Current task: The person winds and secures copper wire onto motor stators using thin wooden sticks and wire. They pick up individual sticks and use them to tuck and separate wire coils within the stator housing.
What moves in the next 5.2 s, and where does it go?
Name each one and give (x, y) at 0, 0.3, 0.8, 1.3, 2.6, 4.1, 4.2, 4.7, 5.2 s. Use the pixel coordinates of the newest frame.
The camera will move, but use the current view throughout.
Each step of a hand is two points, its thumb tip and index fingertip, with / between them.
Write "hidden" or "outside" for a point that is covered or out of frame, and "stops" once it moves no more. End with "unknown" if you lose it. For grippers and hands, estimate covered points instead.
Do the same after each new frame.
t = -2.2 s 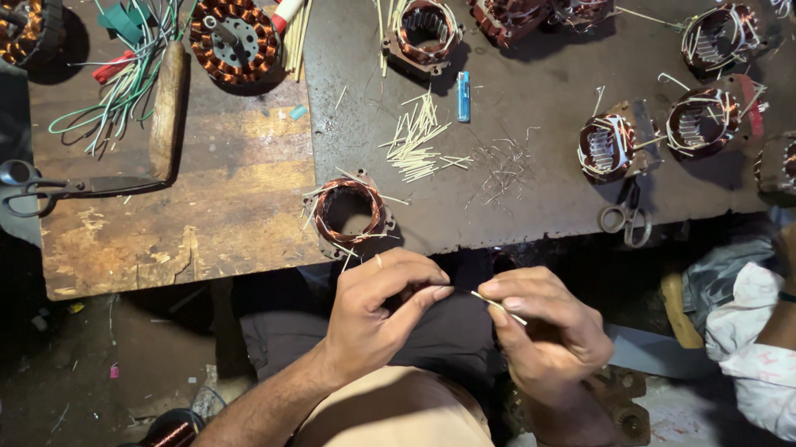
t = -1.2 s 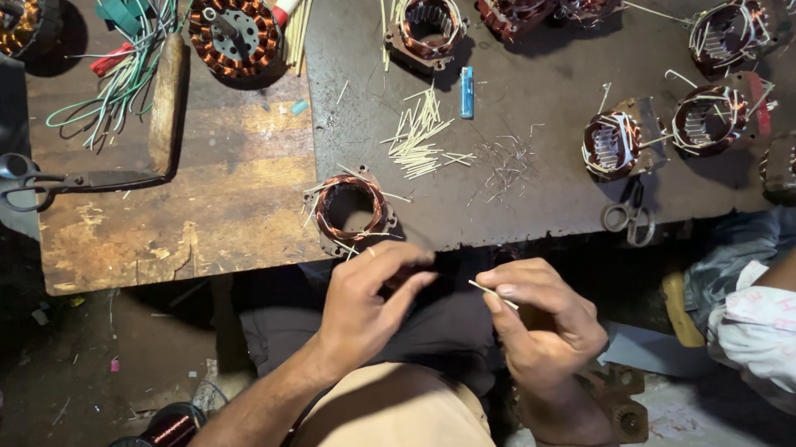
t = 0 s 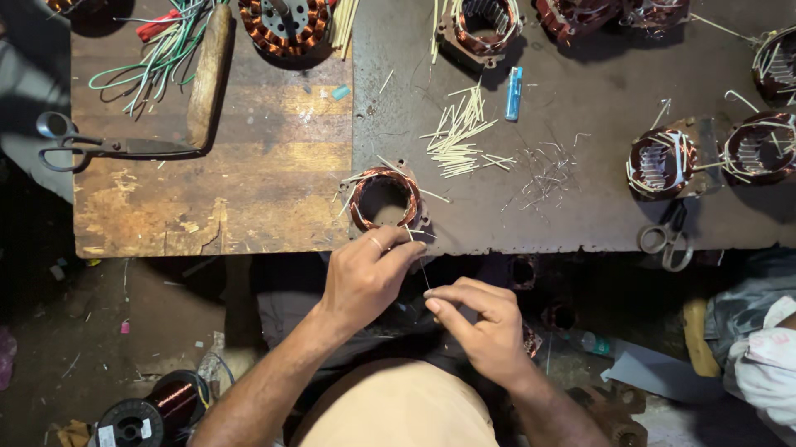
left hand: (414, 254)/(420, 242) (413, 268)/(417, 256) (413, 261)/(418, 253) (419, 265)/(422, 253) (388, 241)/(396, 229) (349, 233)/(344, 211) (341, 233)/(335, 226) (369, 222)/(357, 246) (373, 230)/(351, 244)
right hand: (433, 305)/(431, 294) (447, 251)/(446, 246) (419, 287)/(423, 277) (436, 244)/(428, 236) (420, 220)/(406, 224) (404, 227)/(399, 216) (405, 231)/(400, 218) (403, 235)/(396, 223) (413, 236)/(397, 222)

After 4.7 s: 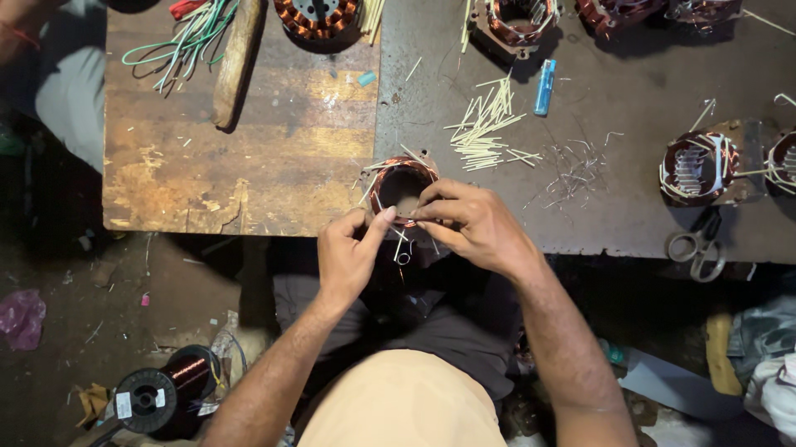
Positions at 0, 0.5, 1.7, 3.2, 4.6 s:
copper-wound stator with pale sleeved leads: (403, 194) (404, 194) (407, 192) (409, 194) (425, 200)
left hand: (390, 211)/(375, 234) (394, 219)/(370, 232) (376, 231)/(381, 218) (425, 227)/(420, 218) (368, 222)/(363, 214)
right hand: (424, 226)/(417, 213) (434, 228)/(419, 213) (466, 243)/(454, 237) (438, 220)/(443, 217) (470, 246)/(514, 197)

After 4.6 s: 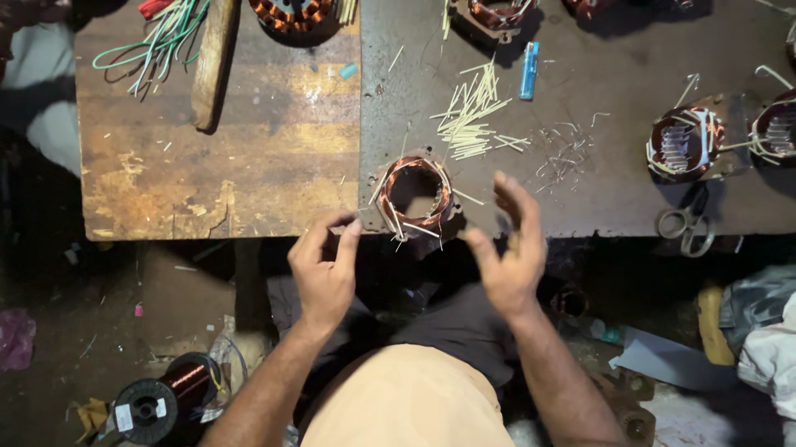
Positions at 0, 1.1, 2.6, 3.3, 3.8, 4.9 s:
left hand: (358, 220)/(352, 211) (413, 225)/(427, 193) (399, 230)/(407, 218) (367, 200)/(364, 184) (401, 233)/(407, 220) (437, 235)/(446, 212)
right hand: (462, 238)/(503, 187) (453, 213)/(450, 197) (443, 225)/(432, 212) (440, 262)/(448, 223) (419, 244)/(422, 228) (458, 226)/(457, 205)

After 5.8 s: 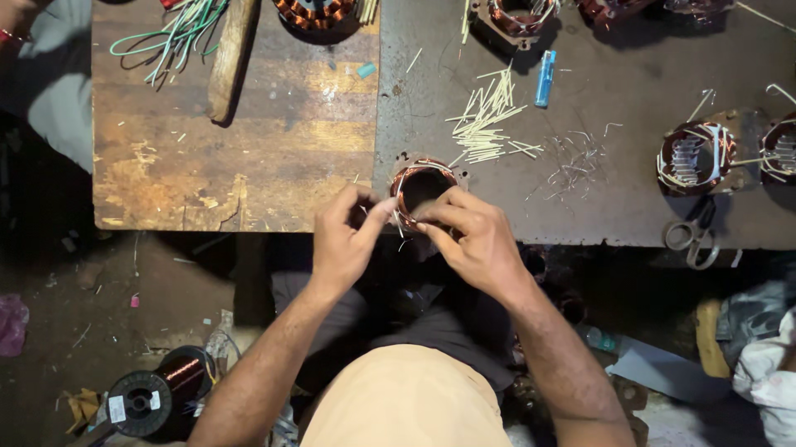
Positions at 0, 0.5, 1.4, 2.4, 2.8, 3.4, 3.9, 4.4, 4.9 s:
left hand: (390, 202)/(378, 207) (404, 210)/(381, 204) (401, 215)/(407, 208) (414, 244)/(418, 228) (436, 240)/(430, 232) (399, 228)/(401, 217) (413, 227)/(411, 203) (402, 240)/(405, 227) (427, 245)/(426, 229)
right hand: (425, 229)/(422, 217) (426, 233)/(428, 221) (447, 229)/(433, 214) (427, 246)/(433, 230) (465, 227)/(463, 218) (477, 215)/(474, 204) (470, 231)/(479, 195) (430, 256)/(433, 244) (439, 247)/(451, 229)

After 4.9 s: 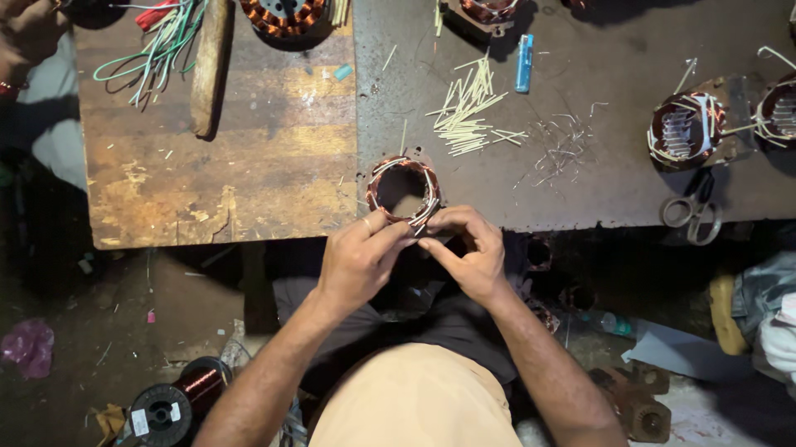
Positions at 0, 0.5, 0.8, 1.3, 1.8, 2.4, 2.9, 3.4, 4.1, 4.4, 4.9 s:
copper-wound stator with pale sleeved leads: (403, 192) (405, 191) (403, 190) (401, 190) (399, 190) (368, 60) (348, 46) stops
copper-wound stator with bare leads: hidden hidden hidden hidden hidden hidden hidden outside (421, 190) stops
left hand: (410, 240)/(407, 225) (412, 227)/(411, 213) (397, 230)/(407, 219) (388, 232)/(403, 216) (341, 201)/(342, 181) (327, 176)/(320, 159) (331, 177)/(327, 160) (334, 178)/(328, 160) (357, 228)/(353, 217) (410, 251)/(407, 240) (409, 260)/(404, 247)
right hand: (425, 242)/(434, 223) (429, 223)/(416, 206) (431, 224)/(415, 207) (448, 206)/(427, 192) (399, 177)/(424, 141) (379, 32)/(410, 4) outside outside (445, 237)/(446, 209) (426, 253)/(430, 236) (423, 262)/(425, 249)

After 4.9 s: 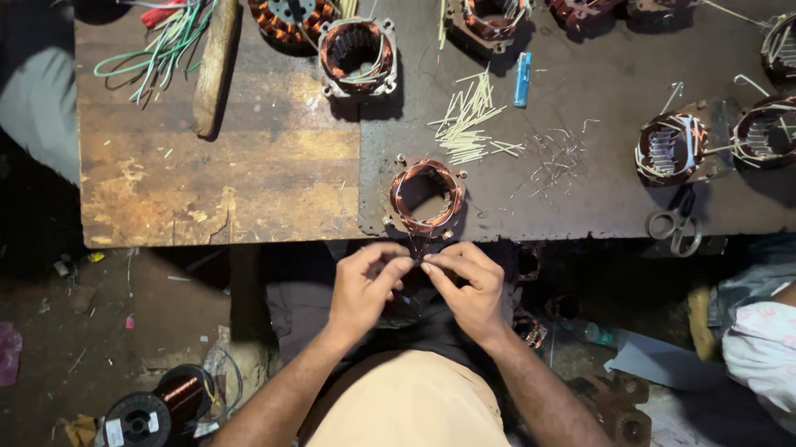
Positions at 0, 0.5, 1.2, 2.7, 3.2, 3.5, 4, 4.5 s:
left hand: (412, 265)/(408, 253) (409, 260)/(423, 260) (406, 248)/(426, 216) (398, 253)/(369, 211) (272, 228)/(278, 227) (377, 269)/(383, 265) (451, 291)/(455, 307) (439, 257)/(461, 233)
right hand: (426, 268)/(428, 255) (415, 324)/(419, 316) (461, 290)/(456, 287) (429, 276)/(433, 249) (459, 262)/(459, 255) (456, 318)/(453, 312) (465, 265)/(454, 254) (485, 293)/(482, 291)

